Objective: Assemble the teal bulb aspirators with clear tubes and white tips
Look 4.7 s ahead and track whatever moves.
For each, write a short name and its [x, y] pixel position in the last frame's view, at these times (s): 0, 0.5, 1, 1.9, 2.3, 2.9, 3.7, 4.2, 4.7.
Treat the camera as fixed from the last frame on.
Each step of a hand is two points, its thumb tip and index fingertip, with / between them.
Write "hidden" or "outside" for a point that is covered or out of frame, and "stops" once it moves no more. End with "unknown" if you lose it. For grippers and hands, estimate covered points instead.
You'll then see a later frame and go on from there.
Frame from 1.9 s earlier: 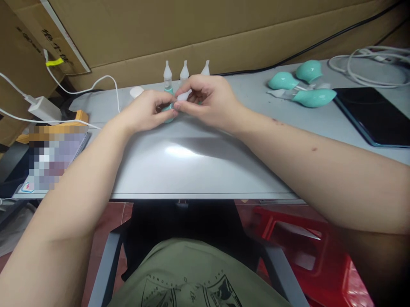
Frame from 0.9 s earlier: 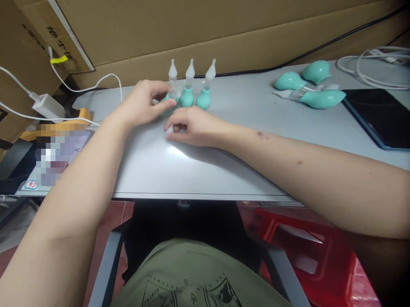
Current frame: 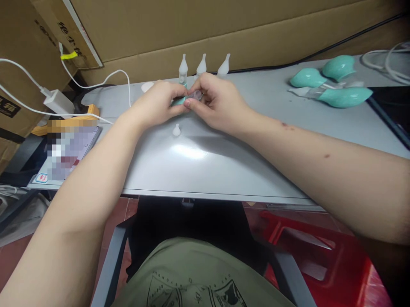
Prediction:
teal bulb: [179, 101] [181, 100] [171, 98] hidden hidden hidden hidden hidden hidden
clear tube: [195, 96] [195, 96] [198, 100] [189, 96] [187, 93] [186, 92] [185, 98] [183, 95] [177, 100]
left hand: [186, 108]/[182, 109] [185, 106]/[187, 105] [186, 98]/[174, 92] [196, 113]/[198, 98] [194, 99]/[188, 94] [198, 104]/[190, 97] [197, 112]/[190, 105] [199, 107]/[186, 97] [188, 113]/[182, 103]
right hand: [178, 101]/[192, 99] [179, 90]/[196, 89] [177, 107]/[190, 105] [181, 107]/[185, 98] [180, 94]/[197, 94] [184, 95]/[194, 98] [182, 101]/[194, 103] [179, 97]/[193, 99] [178, 102]/[191, 104]

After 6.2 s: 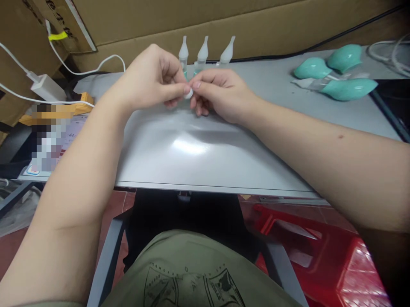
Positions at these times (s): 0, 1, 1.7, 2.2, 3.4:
white tip: [189, 92] [192, 82] [198, 79] [190, 82] [195, 77]
left hand: [198, 97]/[184, 99] [188, 91]/[185, 92] [200, 93]/[192, 90] [201, 95]/[198, 88] [201, 86]/[192, 82]
right hand: [183, 77]/[188, 92] [189, 74]/[191, 80] [190, 70]/[191, 74] [185, 72]/[191, 82] [192, 74]/[198, 76]

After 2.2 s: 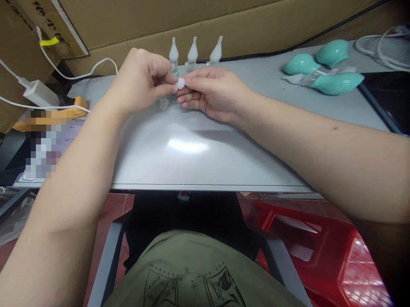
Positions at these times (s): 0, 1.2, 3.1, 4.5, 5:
white tip: [181, 83] [185, 78] [162, 116] stops
teal bulb: [176, 74] hidden hidden [193, 78] [185, 77]
white tip: [174, 50] [174, 50] hidden [227, 52] [232, 49]
clear tube: hidden hidden hidden [204, 71] [219, 55]
left hand: [192, 95]/[189, 88] [191, 86]/[182, 82] unknown
right hand: [175, 74]/[182, 82] [183, 74]/[188, 76] [184, 90]/[188, 102] [190, 42]/[213, 60] [210, 40]/[226, 53]

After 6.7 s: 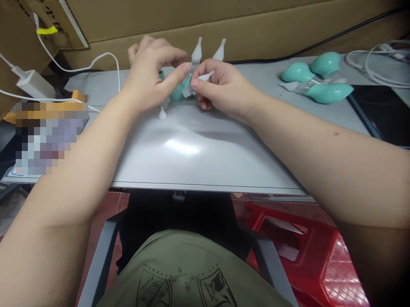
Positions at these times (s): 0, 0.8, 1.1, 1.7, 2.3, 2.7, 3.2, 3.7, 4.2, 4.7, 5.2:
white tip: [204, 78] [198, 77] [200, 79] [186, 113] stops
clear tube: [188, 89] [185, 80] [180, 61] [182, 87] [182, 93] [183, 92] [184, 91] stops
left hand: [182, 70]/[190, 66] [191, 86]/[194, 92] [184, 74]/[191, 70] [190, 88]/[182, 85] [194, 90]/[183, 92] [194, 87]/[184, 89] [191, 89]/[185, 90] [195, 89]/[186, 90] [204, 80]/[188, 86] [216, 73]/[189, 84] [208, 83]/[189, 86]
right hand: [181, 83]/[194, 83] [181, 78]/[196, 78] [183, 82]/[197, 87] [181, 94]/[193, 92] [179, 91]/[193, 94] [180, 89]/[193, 93] [180, 91]/[193, 92] [184, 92]/[196, 91] [183, 83]/[195, 89] [183, 85]/[197, 86] [182, 87]/[196, 88]

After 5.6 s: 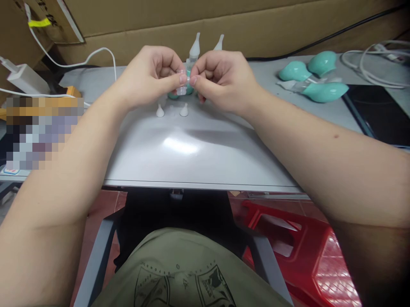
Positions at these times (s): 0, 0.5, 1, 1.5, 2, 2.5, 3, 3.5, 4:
white tip: [184, 110] [184, 110] [184, 110] [184, 110] [184, 111] [189, 94] [187, 76] [190, 74] [193, 70]
clear tube: [182, 85] [184, 87] [177, 99] stops
left hand: [204, 78]/[185, 81] [204, 80]/[184, 81] [181, 98]/[180, 101] [181, 100]/[180, 97] [187, 110]/[187, 109] [202, 93]/[189, 94] [201, 86]/[187, 80] [195, 83]/[182, 81] [203, 68]/[186, 85]
right hand: [177, 80]/[193, 85] [184, 80]/[195, 83] [191, 102]/[191, 102] [192, 102]/[191, 101] [191, 97]/[194, 92] [190, 84]/[196, 82] [187, 70]/[187, 71] [188, 74]/[193, 68] [188, 64]/[193, 60]

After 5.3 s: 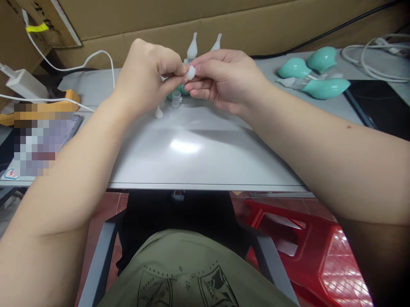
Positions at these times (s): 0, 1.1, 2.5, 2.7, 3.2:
white tip: [190, 72] [179, 114] stops
assembled teal bulb aspirator: [191, 58] [191, 58] hidden [210, 46] [218, 39]
left hand: [192, 75]/[187, 88] [180, 109]/[175, 113] unknown
right hand: [184, 67]/[189, 67] [186, 117]/[190, 116] [226, 49]/[237, 25] [219, 36]/[229, 22] [224, 11]/[226, 38]

